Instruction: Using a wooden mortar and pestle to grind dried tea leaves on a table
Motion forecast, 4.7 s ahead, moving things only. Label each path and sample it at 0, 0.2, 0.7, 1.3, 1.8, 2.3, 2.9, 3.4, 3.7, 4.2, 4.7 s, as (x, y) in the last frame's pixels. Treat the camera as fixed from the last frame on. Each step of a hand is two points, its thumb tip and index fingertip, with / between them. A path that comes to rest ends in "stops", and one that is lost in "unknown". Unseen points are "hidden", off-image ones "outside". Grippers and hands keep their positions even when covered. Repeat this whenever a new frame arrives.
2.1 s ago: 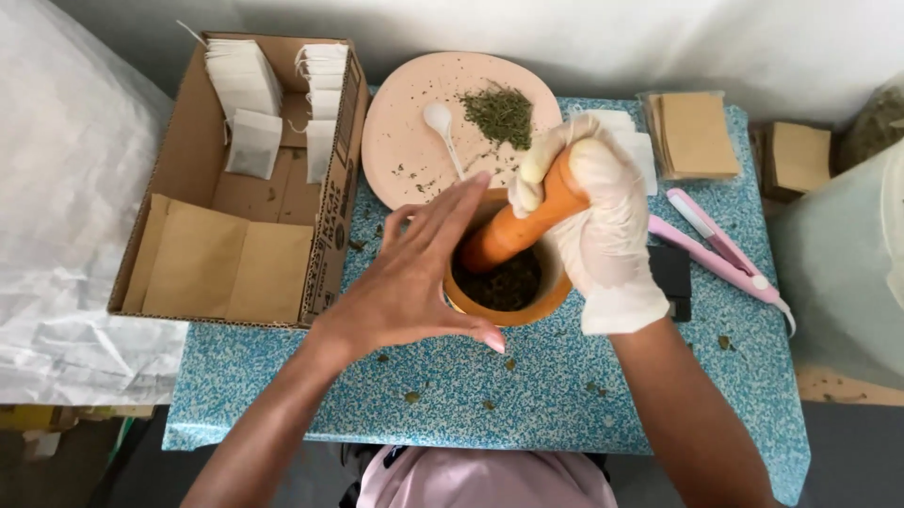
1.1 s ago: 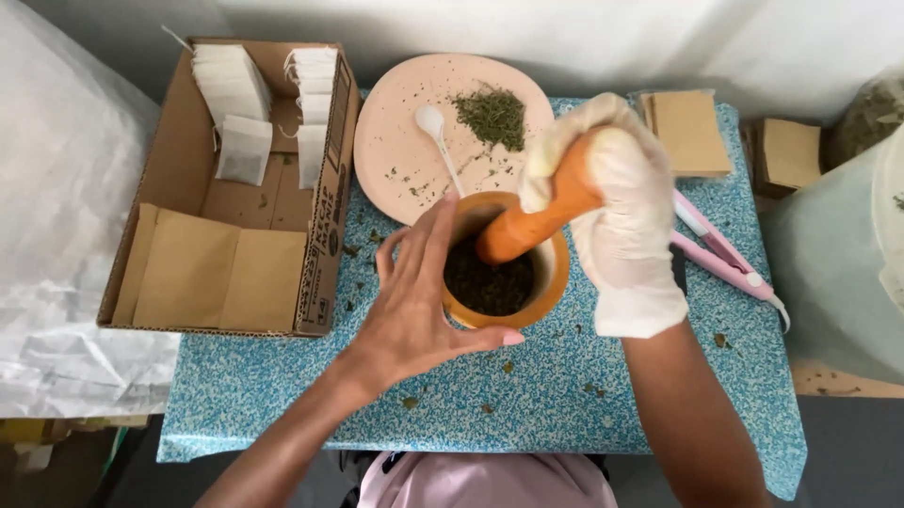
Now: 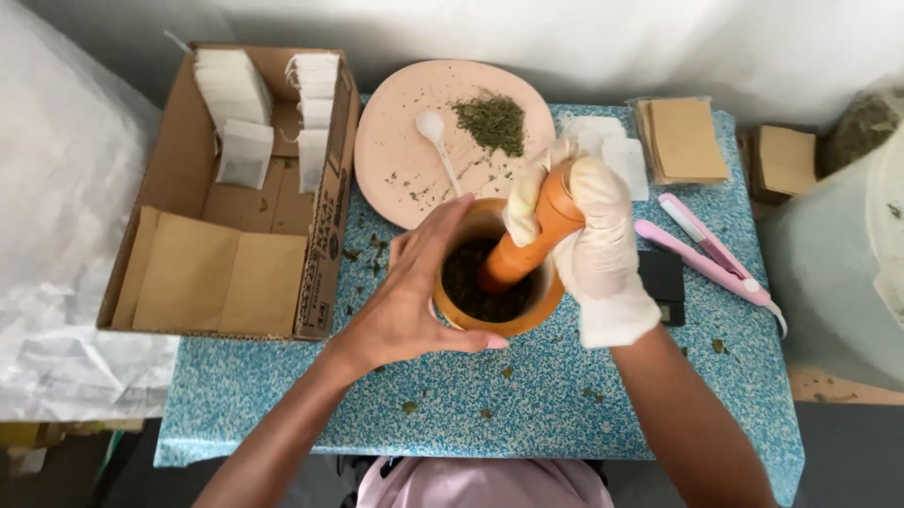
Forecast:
orange wooden pestle: (537, 231) (555, 218) (534, 221) (524, 225) (541, 215) (545, 237) (522, 205) (544, 237) (539, 186) (527, 211) (538, 226)
left hand: (500, 347)/(469, 201) (513, 350)/(466, 207) (520, 347)/(474, 209) (515, 347)/(467, 205) (510, 346)/(463, 204) stops
right hand: (580, 166)/(535, 197) (607, 135)/(567, 150) (543, 157)/(507, 171) (575, 134)/(526, 175) (598, 140)/(526, 209) (549, 138)/(550, 228) (577, 116)/(526, 172) (572, 157)/(520, 217) (621, 96)/(540, 156) (563, 103)/(522, 170) (573, 150)/(523, 189)

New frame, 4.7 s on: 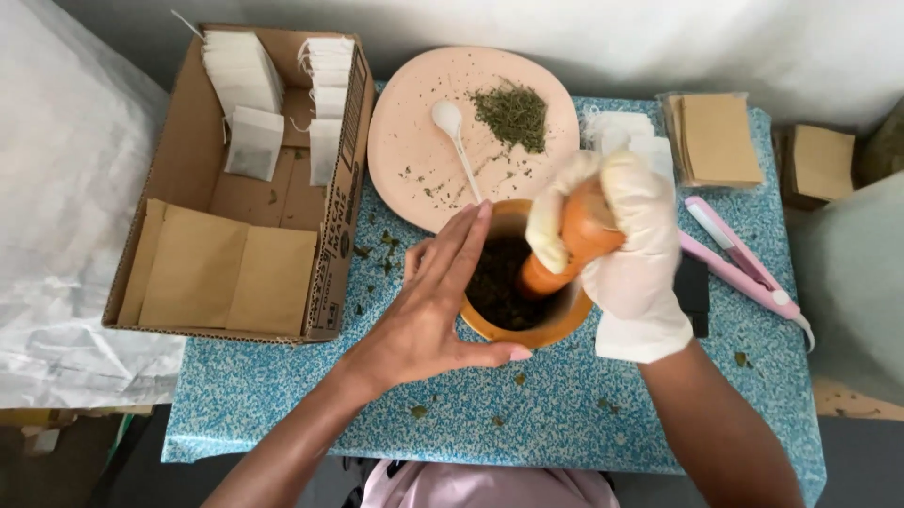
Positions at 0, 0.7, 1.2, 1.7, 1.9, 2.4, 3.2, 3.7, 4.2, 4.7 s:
orange wooden pestle: (569, 243) (588, 251) (583, 255) (585, 243) (590, 242) (552, 251) (550, 232) (549, 230) (593, 211) (578, 236)
left hand: (524, 359)/(484, 210) (525, 358)/(487, 211) (524, 358)/(484, 211) (526, 361)/(483, 217) (525, 363)/(483, 216) (530, 363)/(486, 217) (510, 367)/(508, 185) (534, 359)/(494, 197) (516, 360)/(483, 184) (518, 367)/(495, 193)
right hand: (614, 162)/(555, 201) (698, 199)/(607, 207) (645, 205)/(573, 219) (629, 135)/(566, 185) (700, 137)/(628, 156) (586, 146)/(540, 218) (614, 139)/(537, 222) (604, 145)/(525, 213) (735, 127)/(614, 167) (662, 161)/(612, 174)

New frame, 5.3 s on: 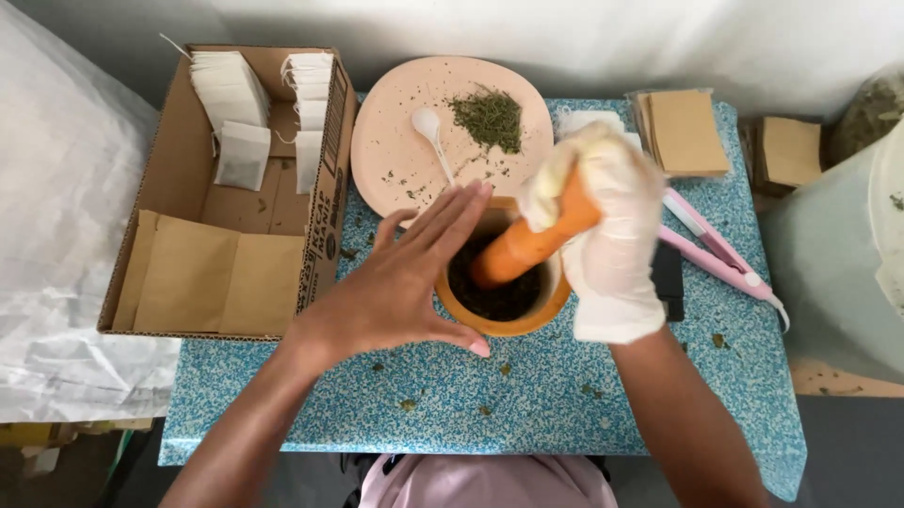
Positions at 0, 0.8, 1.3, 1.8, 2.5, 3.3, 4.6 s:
orange wooden pestle: (541, 230) (549, 227) (546, 224) (535, 230) (539, 235) (541, 266) (522, 270)
left hand: (494, 359)/(483, 187) (523, 354)/(453, 218) (489, 358)/(493, 193) (504, 355)/(460, 212) (515, 352)/(463, 219) (513, 347)/(457, 222) (489, 370)/(453, 194)
right hand: (594, 144)/(566, 158) (610, 144)/(578, 161) (557, 157)/(542, 198) (541, 155)/(525, 199) (558, 145)/(537, 185) (594, 205)/(555, 217) (552, 212)/(512, 238)

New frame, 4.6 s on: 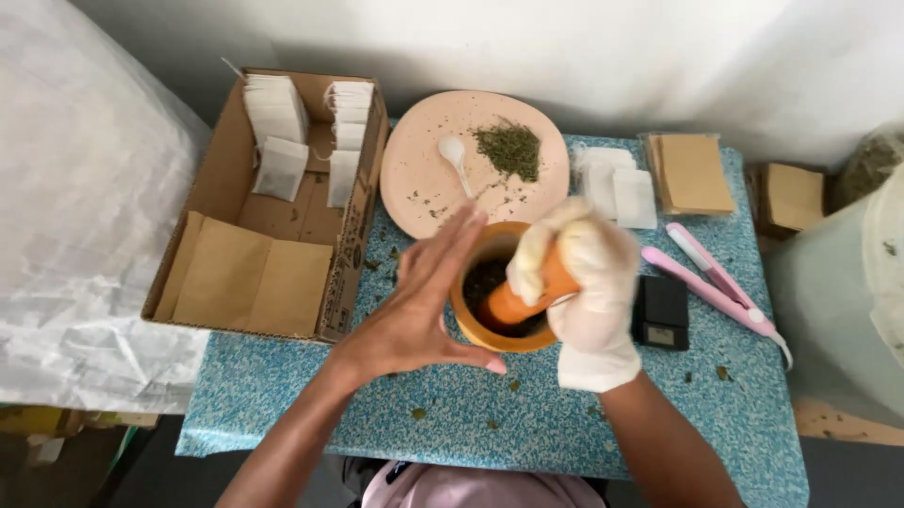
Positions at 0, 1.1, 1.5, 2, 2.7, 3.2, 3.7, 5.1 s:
orange wooden pestle: (542, 282) (521, 247) (544, 270) (520, 248) (520, 241) (544, 252) (535, 278) (541, 261)
left hand: (503, 377)/(480, 213) (514, 363)/(500, 224) (515, 362)/(496, 217) (518, 361)/(498, 213) (517, 361)/(496, 216) stops
right hand: (573, 232)/(534, 254) (514, 209)/(505, 212) (534, 228)/(530, 275) (531, 179)/(511, 245) (531, 170)/(506, 216) (533, 207)/(516, 239) (529, 204)/(508, 291) (569, 192)/(540, 212)

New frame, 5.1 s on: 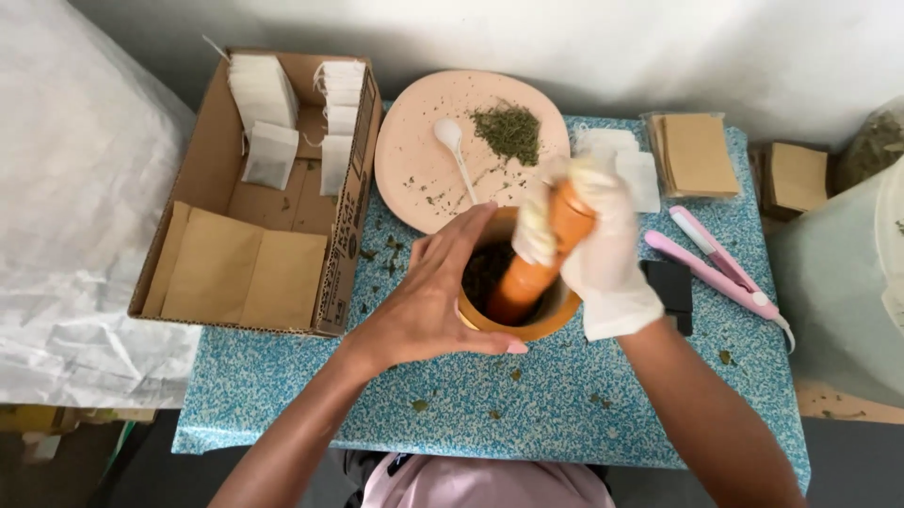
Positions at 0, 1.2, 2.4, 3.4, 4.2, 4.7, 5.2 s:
orange wooden pestle: (545, 247) (554, 235) (540, 236) (553, 245) (534, 248) (553, 227) (553, 257)
right hand: (575, 173)/(545, 195) (578, 178)/(549, 213) (576, 177)/(553, 205) (590, 167)/(565, 190) (533, 188)/(522, 246) (593, 176)/(567, 175) (561, 226)/(524, 244)

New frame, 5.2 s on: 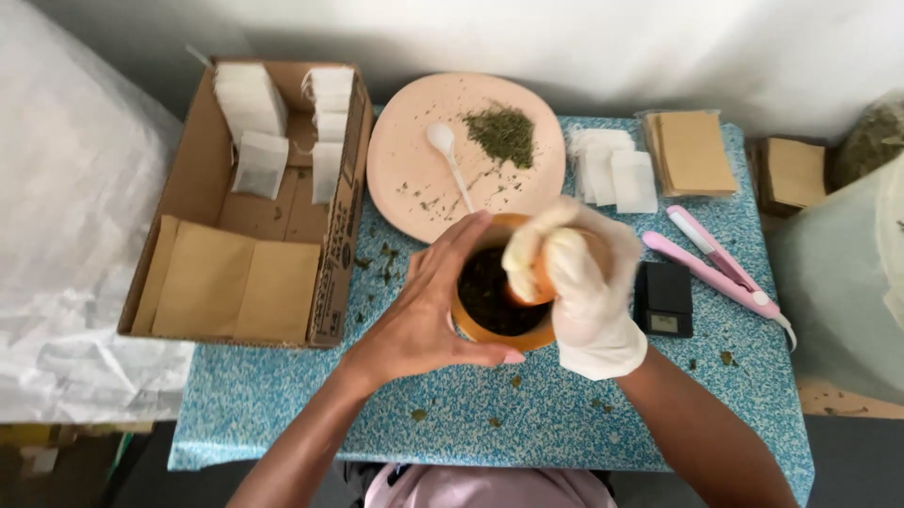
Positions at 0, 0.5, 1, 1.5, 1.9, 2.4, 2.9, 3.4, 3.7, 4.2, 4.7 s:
orange wooden pestle: (548, 271) (526, 230) (542, 228) (555, 239) (550, 247) (564, 272) (555, 254) (571, 252) (551, 254) (562, 256) (559, 257)
right hand: (556, 241)/(519, 257) (577, 136)/(529, 186) (591, 173)/(524, 207) (593, 154)/(555, 201) (595, 171)/(569, 233) (593, 220)/(555, 260) (573, 223)/(530, 240) (636, 202)/(556, 239) (597, 227)/(538, 233) (601, 227)/(548, 224) (580, 200)/(528, 250)

